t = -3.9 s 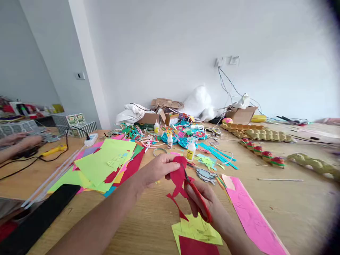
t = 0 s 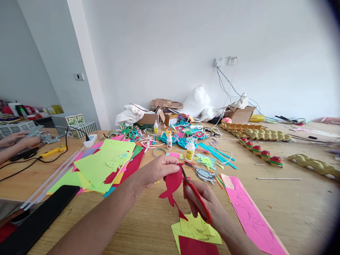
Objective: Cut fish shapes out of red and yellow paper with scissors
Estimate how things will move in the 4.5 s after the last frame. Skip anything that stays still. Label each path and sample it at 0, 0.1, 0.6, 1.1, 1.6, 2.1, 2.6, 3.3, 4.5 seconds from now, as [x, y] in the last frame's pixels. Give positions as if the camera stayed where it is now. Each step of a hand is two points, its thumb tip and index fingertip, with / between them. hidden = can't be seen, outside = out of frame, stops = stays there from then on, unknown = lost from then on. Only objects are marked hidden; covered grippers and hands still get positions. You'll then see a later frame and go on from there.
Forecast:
red-handled scissors: [195, 195] [195, 195] [195, 196] [194, 196] [191, 200] [190, 204] [188, 207] [188, 209] [184, 190]
red paper fish cutout: [173, 181] [172, 181] [170, 182] [166, 183] [157, 186] [152, 187] [150, 190] [150, 194] [165, 198]
large red paper offcut: hidden hidden hidden [185, 181] [179, 181] [175, 185] [180, 216] [169, 203] [186, 220]
left hand: [181, 168]/[177, 175] [181, 169]/[176, 175] [181, 171]/[176, 177] [180, 172]/[173, 177] [175, 176]/[165, 178] [168, 182]/[157, 181] [166, 185]/[156, 183] [166, 188]/[158, 189] [169, 175]/[165, 184]
right hand: [182, 184]/[187, 200] [182, 184]/[188, 200] [181, 186]/[186, 201] [180, 186]/[186, 204] [176, 191]/[188, 207] [174, 197]/[187, 211] [172, 201]/[184, 216] [172, 202]/[184, 218] [169, 195]/[175, 188]

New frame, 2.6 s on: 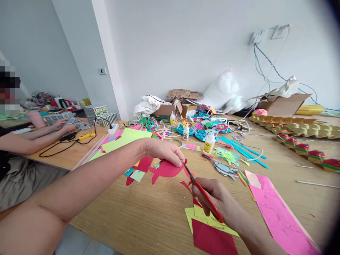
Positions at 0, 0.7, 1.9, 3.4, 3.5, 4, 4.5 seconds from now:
red-handled scissors: [203, 193] [204, 195] [201, 177] [197, 179] [198, 179] [226, 163] [211, 209]
red paper fish cutout: [167, 169] [167, 172] [182, 180] [135, 146] [135, 147] [133, 150] [133, 150]
large red paper offcut: [195, 198] [184, 186] [201, 205] stops
thin curved red paper scrap: [188, 188] [188, 188] [188, 188] [188, 188] [188, 188] [188, 188] [192, 182]
left hand: [182, 170]/[172, 166] [182, 173]/[174, 172] [185, 162]/[181, 170] [139, 143]/[139, 141] [138, 145]/[137, 143] [174, 176]/[179, 176] [186, 182]/[186, 186]
right hand: [187, 186]/[199, 201] [187, 186]/[199, 203] [184, 179]/[191, 176] [183, 182]/[188, 180] [183, 181]/[188, 180] [208, 164]/[213, 163] [217, 216]/[214, 219]

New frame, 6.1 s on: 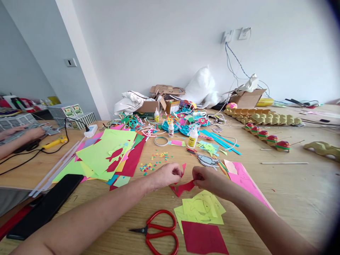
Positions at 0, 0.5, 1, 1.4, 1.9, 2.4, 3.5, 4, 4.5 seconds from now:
red-handled scissors: [157, 232] [157, 232] [157, 232] [157, 232] [157, 232] [164, 209] [201, 163] stops
large red paper offcut: [184, 188] [189, 172] [206, 150] [211, 149] stops
left hand: [179, 179]/[181, 178] [185, 177]/[186, 177] [179, 165]/[183, 160] [167, 196]/[173, 197] [148, 229]/[152, 218] [142, 148]/[145, 145] [202, 228]/[196, 223] [207, 230]/[202, 223] unknown
right hand: [198, 183]/[197, 184] [191, 173]/[189, 164] [207, 146]/[213, 148] [215, 144]/[215, 143] [171, 215]/[168, 213] [167, 207]/[163, 207] [195, 160]/[199, 157] stops

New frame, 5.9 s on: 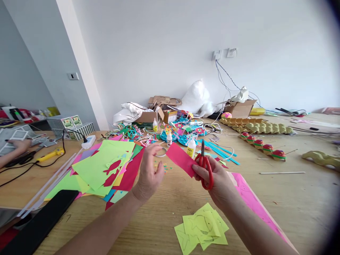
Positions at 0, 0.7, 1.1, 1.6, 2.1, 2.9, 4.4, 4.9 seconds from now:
red-handled scissors: [205, 167] [195, 159] [187, 169] [187, 171] [185, 160] [194, 139] [182, 153] [183, 154]
red paper rectangle: [182, 159] [163, 145] [149, 137] [146, 139] [152, 143] [167, 135] [165, 140] [166, 142]
left hand: [162, 162]/[165, 152] [172, 149]/[169, 156] [159, 140]/[158, 150] [155, 141]/[154, 152] [161, 144]/[160, 155] [167, 139]/[166, 142] [170, 132]/[171, 138] [171, 135]/[171, 140]
right hand: [190, 165]/[196, 165] [185, 152]/[188, 162] [179, 163]/[179, 169] [180, 165]/[182, 170] [177, 154]/[178, 162] [181, 137]/[185, 136] [171, 143]/[176, 160] [172, 144]/[176, 160]

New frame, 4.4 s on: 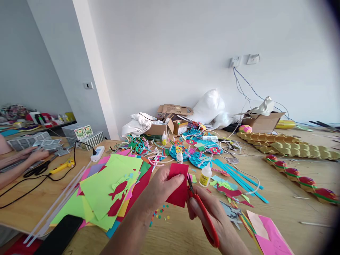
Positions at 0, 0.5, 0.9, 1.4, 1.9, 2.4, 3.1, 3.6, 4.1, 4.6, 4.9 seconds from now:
red-handled scissors: [200, 209] [201, 211] [201, 211] [200, 209] [199, 210] [202, 210] [202, 212] [204, 212] [208, 212] [211, 213] [214, 216]
red paper rectangle: [178, 186] [179, 188] [178, 188] [178, 188] [177, 189] [178, 192] [174, 193] [172, 195] [171, 197] stops
left hand: [185, 175]/[186, 182] [185, 177]/[185, 184] [185, 177]/[185, 185] [185, 178]/[184, 184] [183, 176]/[182, 182] [186, 179]/[189, 184] [183, 180]/[179, 187] [183, 182]/[181, 189] [184, 186]/[187, 190] [183, 189]/[182, 194] [184, 191]/[180, 196]
right hand: [186, 195]/[192, 212] [188, 195]/[191, 213] [188, 194]/[190, 214] [188, 194]/[191, 215] [188, 195]/[191, 214] [189, 196]/[190, 214] [188, 196]/[192, 216] [191, 200]/[196, 219] [194, 201]/[201, 219] [193, 206]/[207, 221] [195, 208]/[212, 224]

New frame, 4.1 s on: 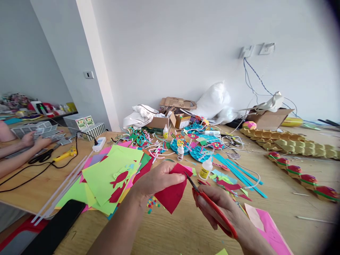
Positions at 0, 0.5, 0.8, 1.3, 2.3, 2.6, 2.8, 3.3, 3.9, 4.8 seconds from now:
red-handled scissors: [209, 204] [212, 205] [214, 208] [221, 212] [232, 182] [229, 184] [231, 193] [203, 203] [207, 203] [207, 202]
red paper rectangle: [173, 188] [172, 190] [172, 190] [169, 186] [196, 171] [190, 171] [184, 163] [173, 161] [178, 166] [180, 167]
left hand: [185, 178]/[189, 182] [185, 181]/[183, 185] [186, 183]/[181, 187] [184, 183]/[182, 186] [204, 199]/[203, 193] [201, 171]/[196, 189] [194, 162]/[191, 177] [180, 158]/[183, 172] [186, 163]/[188, 169] [191, 164]/[188, 170]
right hand: [195, 193]/[201, 210] [195, 198]/[208, 212] [196, 200]/[212, 215] [202, 204]/[214, 216] [216, 175]/[220, 176] [210, 177]/[215, 179] [217, 180]/[216, 190] [192, 191]/[194, 211] [196, 188]/[198, 210] [198, 186]/[198, 208]

